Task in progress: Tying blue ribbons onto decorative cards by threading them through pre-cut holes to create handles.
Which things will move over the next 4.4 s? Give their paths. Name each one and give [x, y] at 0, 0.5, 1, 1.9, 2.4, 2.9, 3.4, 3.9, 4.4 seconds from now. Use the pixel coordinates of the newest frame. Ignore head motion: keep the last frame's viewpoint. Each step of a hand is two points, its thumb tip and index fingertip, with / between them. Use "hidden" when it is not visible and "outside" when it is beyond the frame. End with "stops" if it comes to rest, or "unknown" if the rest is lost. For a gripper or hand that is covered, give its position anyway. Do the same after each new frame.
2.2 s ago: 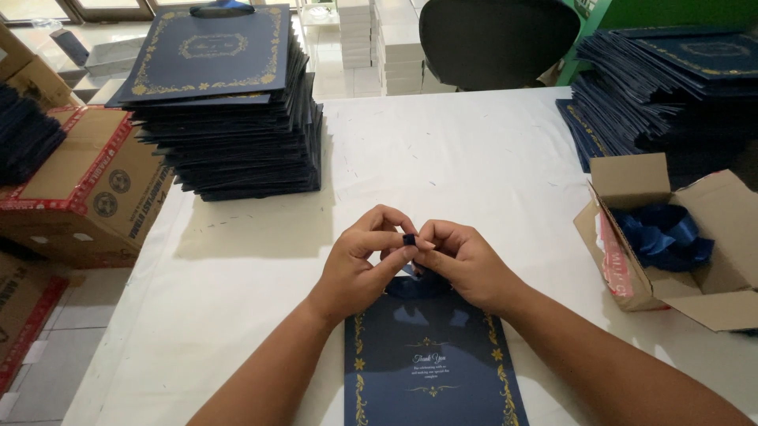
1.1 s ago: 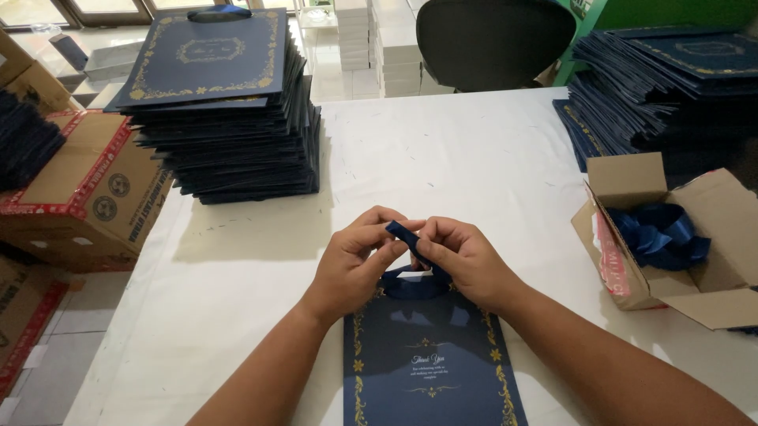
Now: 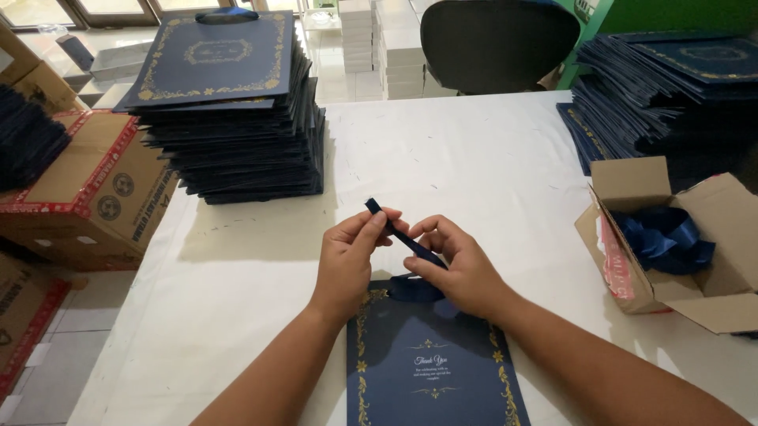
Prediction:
blue satin ribbon: [419, 252] [406, 249] [405, 232] [392, 274] [394, 269] [405, 262] [408, 262] [415, 258] [415, 257]
left hand: [381, 214]/[400, 212] [362, 208]/[382, 203] [378, 211]/[394, 207] [380, 275]/[388, 274] [381, 268]/[382, 226] [399, 267]/[394, 198] [400, 260]/[406, 212] [399, 255]/[405, 212] [401, 252]/[404, 209]
right hand: [410, 262]/[408, 235] [411, 256]/[413, 244] [406, 249]/[405, 244] [396, 272]/[402, 277] [398, 268]/[403, 270] [409, 260]/[415, 271] [418, 259]/[412, 271] [412, 252]/[417, 266] [414, 250]/[415, 263]

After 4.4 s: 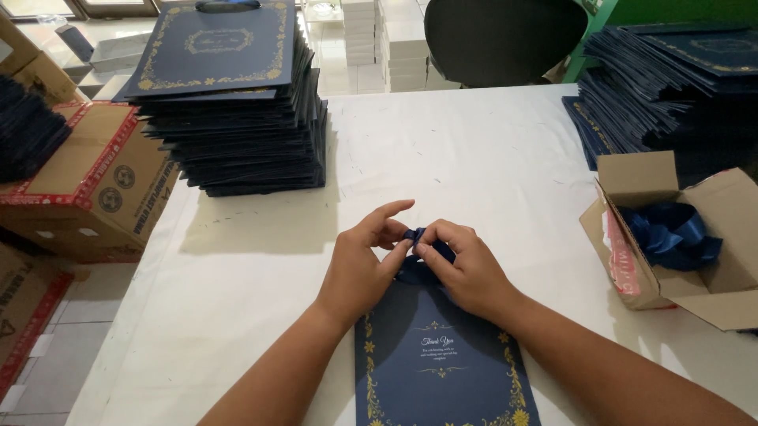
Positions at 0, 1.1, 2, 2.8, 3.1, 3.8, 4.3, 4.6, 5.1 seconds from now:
blue satin ribbon: [420, 251] [418, 265] [415, 262] [411, 263] [420, 267] [420, 267] [424, 272] [424, 267] [420, 264]
left hand: [406, 246]/[409, 202] [409, 249]/[415, 217] [413, 247]/[408, 211] [413, 248]/[413, 218] [420, 249]/[424, 229] [420, 245]/[423, 231] [428, 251]/[423, 235] [418, 244]/[417, 236] [410, 244]/[413, 226]
right hand: [419, 244]/[420, 257] [422, 243]/[417, 241] [420, 241]/[421, 243] [421, 243]/[414, 243] [424, 243]/[423, 240] [421, 241]/[422, 243] [424, 233]/[428, 242] [423, 228]/[418, 238] [422, 238]/[416, 229]

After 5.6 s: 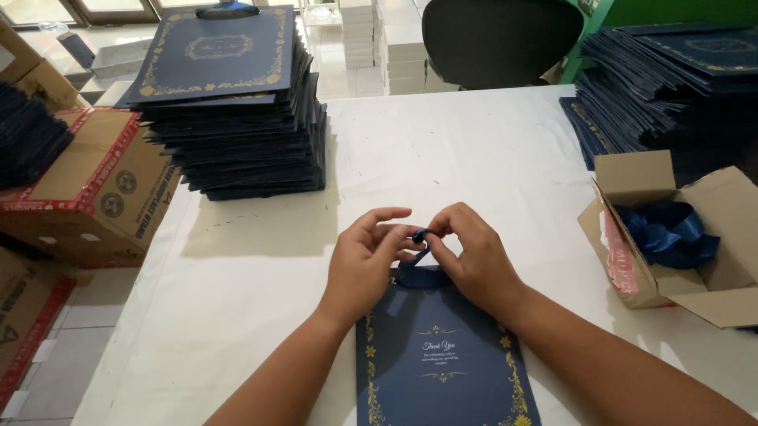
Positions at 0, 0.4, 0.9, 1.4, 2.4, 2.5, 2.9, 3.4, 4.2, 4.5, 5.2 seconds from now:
navy paper gift bag with gold print: [438, 348] [438, 348] [438, 348] [438, 348] [455, 358] [455, 359] [454, 360] [450, 355] stops
blue satin ribbon: [420, 260] [419, 261] [417, 261] [416, 262] [416, 240] [416, 240] [418, 235] [430, 235] [438, 270] [438, 269] [423, 249]
left hand: [404, 230]/[412, 213] [422, 240]/[423, 234] [414, 236]/[419, 234] [403, 230]/[406, 232] [404, 227]/[409, 230] [404, 226]/[408, 230] [433, 261]/[426, 206] [437, 260]/[443, 267] [432, 259]/[438, 257] [433, 261]/[438, 257] [439, 257]/[432, 226]
right hand: [428, 234]/[429, 233] [429, 241]/[430, 241] [427, 244]/[424, 239] [422, 243]/[421, 239] [423, 237]/[413, 247] [426, 238]/[417, 254] [423, 240]/[419, 236] [425, 240]/[426, 237] [443, 253]/[440, 244] [445, 254]/[441, 247] [441, 241]/[438, 234]

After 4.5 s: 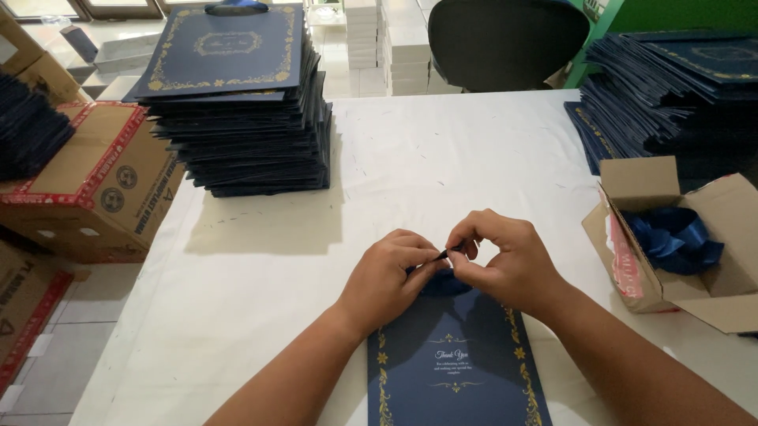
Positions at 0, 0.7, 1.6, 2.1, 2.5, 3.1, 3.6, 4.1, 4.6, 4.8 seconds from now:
navy paper gift bag with gold print: [451, 355] [451, 355] [451, 355] [451, 355] [451, 355] [451, 355] [451, 355] [452, 359] [463, 330] [536, 345]
blue satin ribbon: [444, 270] [430, 249] [435, 265] [437, 268] [441, 249] [425, 224] [424, 225] [424, 224] [511, 201] [555, 250]
left hand: [439, 261]/[445, 258] [446, 258]/[440, 226] [439, 248]/[440, 253] [431, 241]/[440, 249] [432, 241]/[436, 241] [389, 222]/[396, 223] [389, 222]/[394, 222] [430, 268]/[428, 253] [424, 297]/[406, 284] [455, 345]/[441, 335]
right hand: [452, 255]/[448, 248] [449, 241]/[446, 235] [447, 227]/[446, 234] [449, 236]/[446, 216] [465, 212]/[452, 211] [453, 226]/[450, 242] [451, 230]/[449, 244] [460, 205]/[454, 212] [585, 158]/[577, 150] [599, 211]/[592, 218]

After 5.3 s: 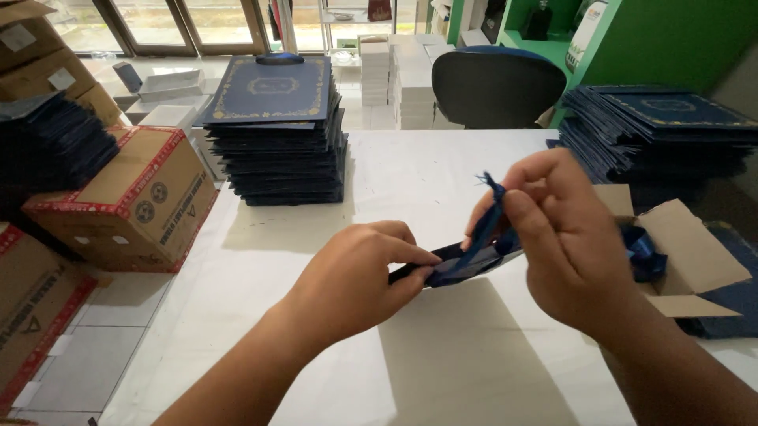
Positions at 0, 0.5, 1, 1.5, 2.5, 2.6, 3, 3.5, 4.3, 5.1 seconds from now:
navy paper gift bag with gold print: [459, 265] [428, 259] [446, 254] [427, 254] [448, 231] [457, 216] [499, 207] [439, 295] [438, 300] [434, 300]
blue satin ribbon: [486, 225] [450, 287] [443, 284] [440, 256] [443, 229] [421, 203] hidden hidden hidden hidden
blue satin ribbon: hidden hidden hidden hidden hidden hidden hidden hidden [707, 199] [645, 225]
left hand: [423, 272]/[439, 267] [427, 274]/[430, 245] [391, 249]/[422, 222] [384, 260]/[435, 231] [370, 219]/[415, 219] [366, 212]/[401, 200] [329, 170]/[334, 166] [444, 301]/[441, 247] [437, 309]/[439, 254] [435, 312]/[435, 253]
right hand: [511, 193]/[504, 196] [448, 258]/[452, 258] [457, 271]/[484, 298] [455, 235]/[437, 238] [560, 244]/[591, 195] [568, 248]/[632, 198] [518, 280]/[541, 239] [553, 271]/[551, 261] outside [654, 194]/[646, 199]

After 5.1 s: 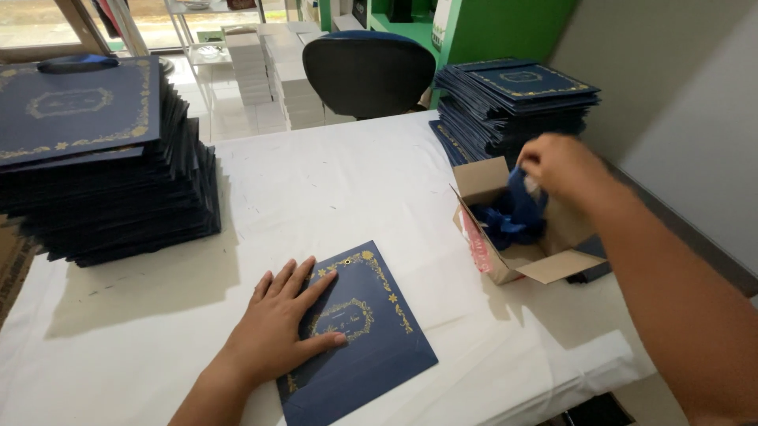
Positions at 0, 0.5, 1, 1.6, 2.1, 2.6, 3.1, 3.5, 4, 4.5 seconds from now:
blue satin ribbon: [523, 195] [521, 70] [308, 214] [364, 221] [367, 234] [370, 232] stops
left hand: [348, 339]/[337, 272] [349, 339]/[335, 268] [278, 269]/[290, 277] [320, 312]/[321, 313] [322, 288]/[316, 298] [297, 269]/[305, 272] [310, 279]/[312, 281] [315, 285]/[316, 280] [314, 287]/[317, 281] [307, 295]/[313, 292]
right hand: [526, 165]/[520, 171] [529, 52]/[526, 37] [345, 161]/[339, 156] [303, 304]/[296, 284] [328, 288]/[303, 251] [322, 278]/[323, 278] [319, 282]/[323, 290] [317, 285]/[316, 285] [323, 282]/[321, 285] [324, 293]/[318, 292]

